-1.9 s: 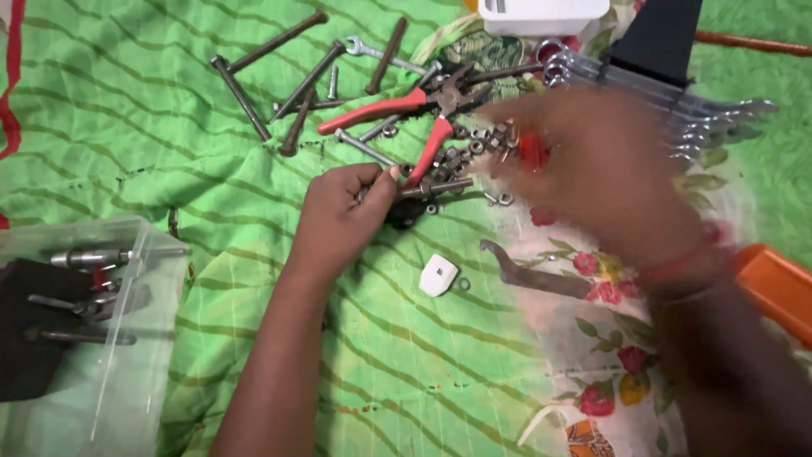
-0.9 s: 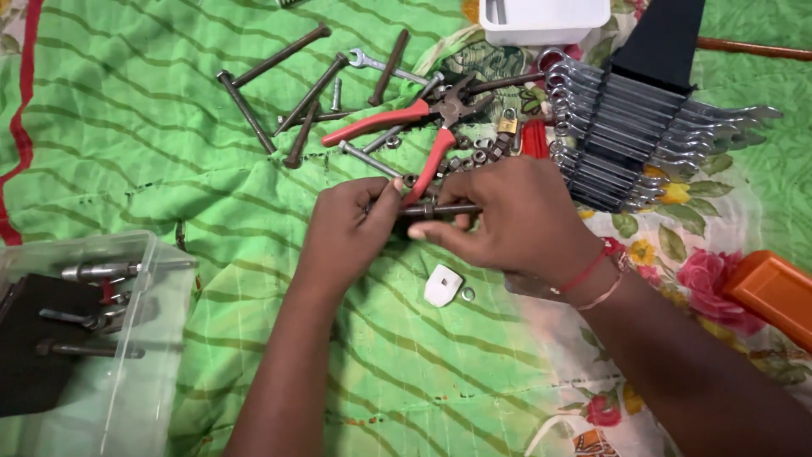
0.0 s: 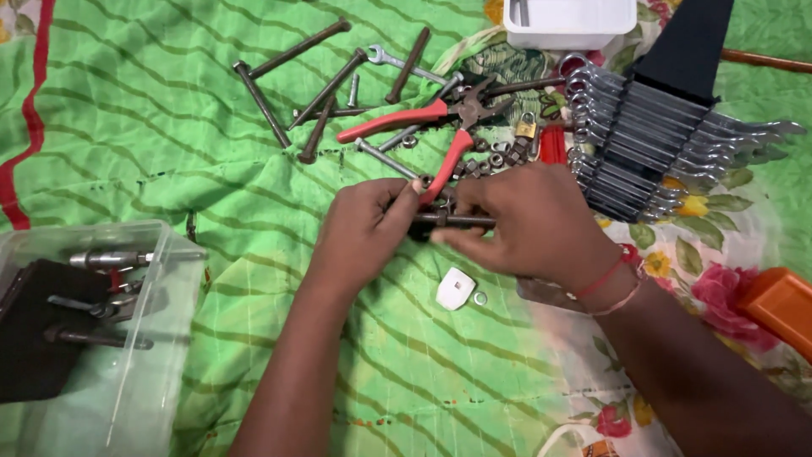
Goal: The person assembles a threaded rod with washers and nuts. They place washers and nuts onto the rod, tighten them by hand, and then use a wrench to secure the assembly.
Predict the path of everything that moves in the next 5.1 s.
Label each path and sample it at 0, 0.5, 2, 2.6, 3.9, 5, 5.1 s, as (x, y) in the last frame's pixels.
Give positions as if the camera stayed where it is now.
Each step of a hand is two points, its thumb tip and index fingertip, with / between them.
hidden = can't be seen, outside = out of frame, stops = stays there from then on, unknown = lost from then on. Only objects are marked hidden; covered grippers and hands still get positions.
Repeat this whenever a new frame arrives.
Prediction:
right hand: (437, 237)/(474, 223) (438, 227)/(477, 223) (437, 233)/(483, 228) (432, 238)/(486, 231) (427, 251)/(455, 230) (425, 246)/(436, 223) (424, 245)/(435, 222)

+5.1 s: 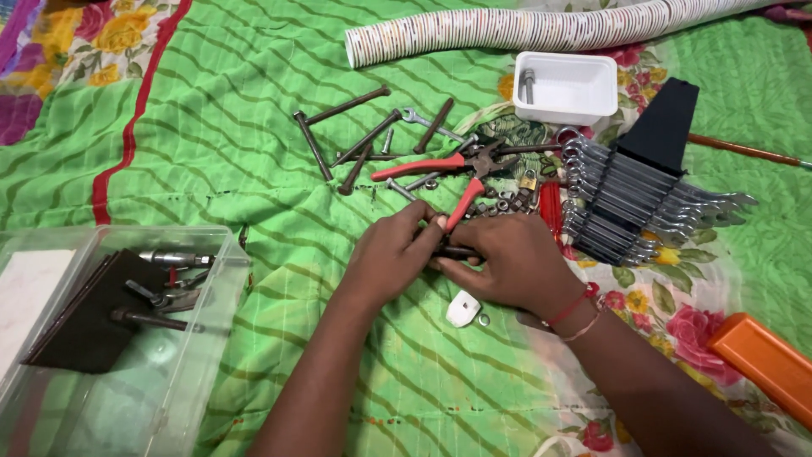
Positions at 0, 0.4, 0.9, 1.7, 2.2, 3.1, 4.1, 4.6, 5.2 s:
right hand: (440, 267)/(450, 248) (442, 256)/(449, 246) (444, 266)/(448, 245) (623, 262)/(649, 247) (666, 294)/(689, 287) (672, 288)/(695, 278) (660, 289)/(687, 274) (541, 260)/(561, 220) (436, 261)/(441, 237)

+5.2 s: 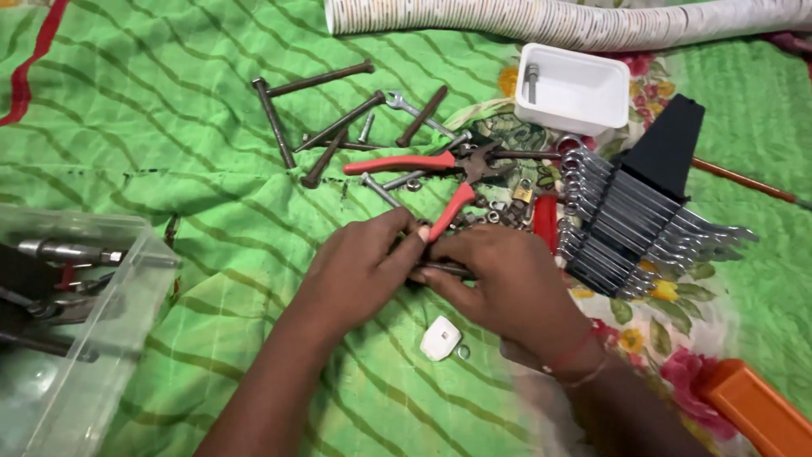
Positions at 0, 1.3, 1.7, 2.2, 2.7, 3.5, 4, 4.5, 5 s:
long bolt with washers and nut: (439, 267) (415, 274) (445, 241) (442, 232) (450, 234) (446, 243) stops
left hand: (423, 234)/(412, 243) (413, 205)/(395, 257) (442, 261)/(444, 212) (430, 244)/(449, 209) (437, 255)/(454, 215) (431, 262)/(444, 222) (428, 257)/(439, 219) (435, 267)/(443, 231) (434, 265)/(439, 231)
right hand: (423, 282)/(431, 253) (425, 269)/(441, 279) (449, 254)/(457, 267) (456, 236)/(460, 243) (462, 233)/(470, 243) (457, 236)/(478, 261) (452, 248)/(479, 264) (451, 233)/(468, 255) (449, 250)/(476, 270)

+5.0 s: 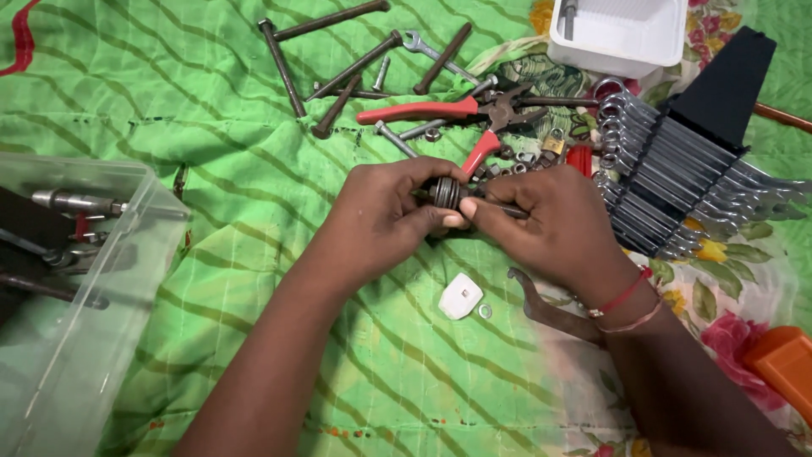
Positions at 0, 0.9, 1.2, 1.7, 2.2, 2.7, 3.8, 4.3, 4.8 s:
left hand: (452, 221)/(459, 184) (447, 209)/(462, 173) (443, 209)/(452, 171) (447, 208)/(456, 166) (439, 212)/(457, 166) (432, 202)/(461, 155) (439, 199)/(450, 166) (441, 207)/(472, 155) (442, 188)/(444, 147)
right hand: (470, 204)/(498, 227) (469, 204)/(483, 209) (466, 204)/(462, 190) (468, 206)/(469, 211) (474, 182)/(478, 218) (474, 195)/(465, 191) (465, 202)/(467, 182) (481, 197)/(466, 221) (461, 203)/(466, 179)

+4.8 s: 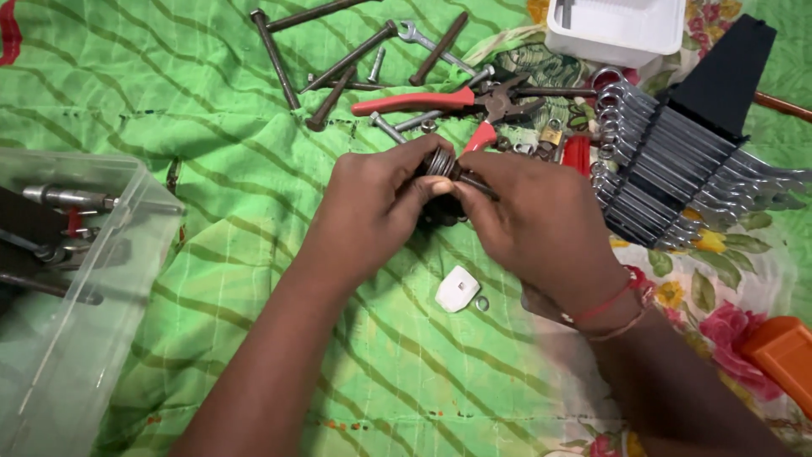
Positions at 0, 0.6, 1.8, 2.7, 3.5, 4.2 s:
long bolt with washers and nut: (461, 174) (456, 183) (408, 219) (401, 230) (483, 209) (475, 177)
left hand: (437, 179)/(439, 137) (439, 186)/(449, 140) (418, 127)/(416, 174) (387, 120)/(397, 185) (446, 168)/(461, 126) (437, 143)/(433, 103)
right hand: (456, 194)/(461, 170) (451, 203)/(459, 190) (418, 243)/(436, 228) (411, 246)/(419, 281) (481, 177)/(464, 206) (477, 181)/(444, 202)

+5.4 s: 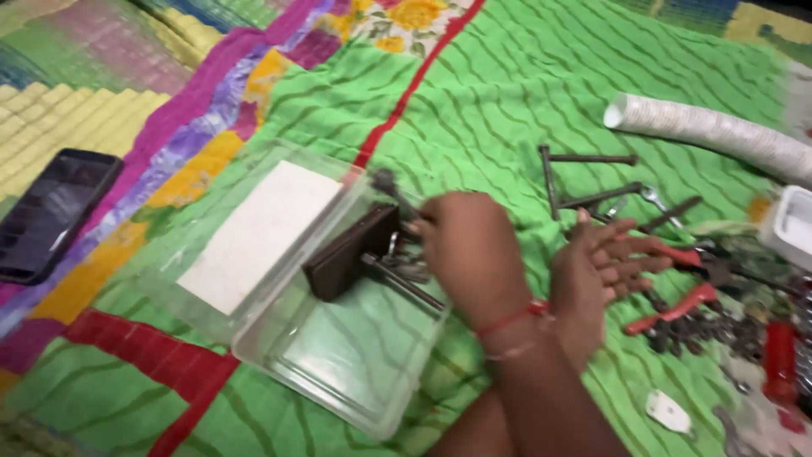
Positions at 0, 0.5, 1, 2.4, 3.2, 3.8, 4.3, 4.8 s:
long bolt with washers and nut: (403, 203) (415, 214) (406, 210) (428, 239) stops
long dark hex bolt: (549, 183) (549, 183) (549, 183) (595, 202) outside (779, 386) (714, 292) (714, 315)
left hand: (582, 216)/(633, 227) (591, 217)/(649, 240) (592, 223)/(641, 243) (515, 216)/(516, 199) (573, 217)/(613, 228) (653, 252)/(676, 286) (647, 254)/(635, 266) (682, 317)/(654, 321)
right hand: (419, 223)/(423, 216) (434, 239)/(418, 219) (429, 218)/(411, 197) (624, 223)/(612, 225) outside/(685, 396) (724, 356)/(693, 322) outside outside

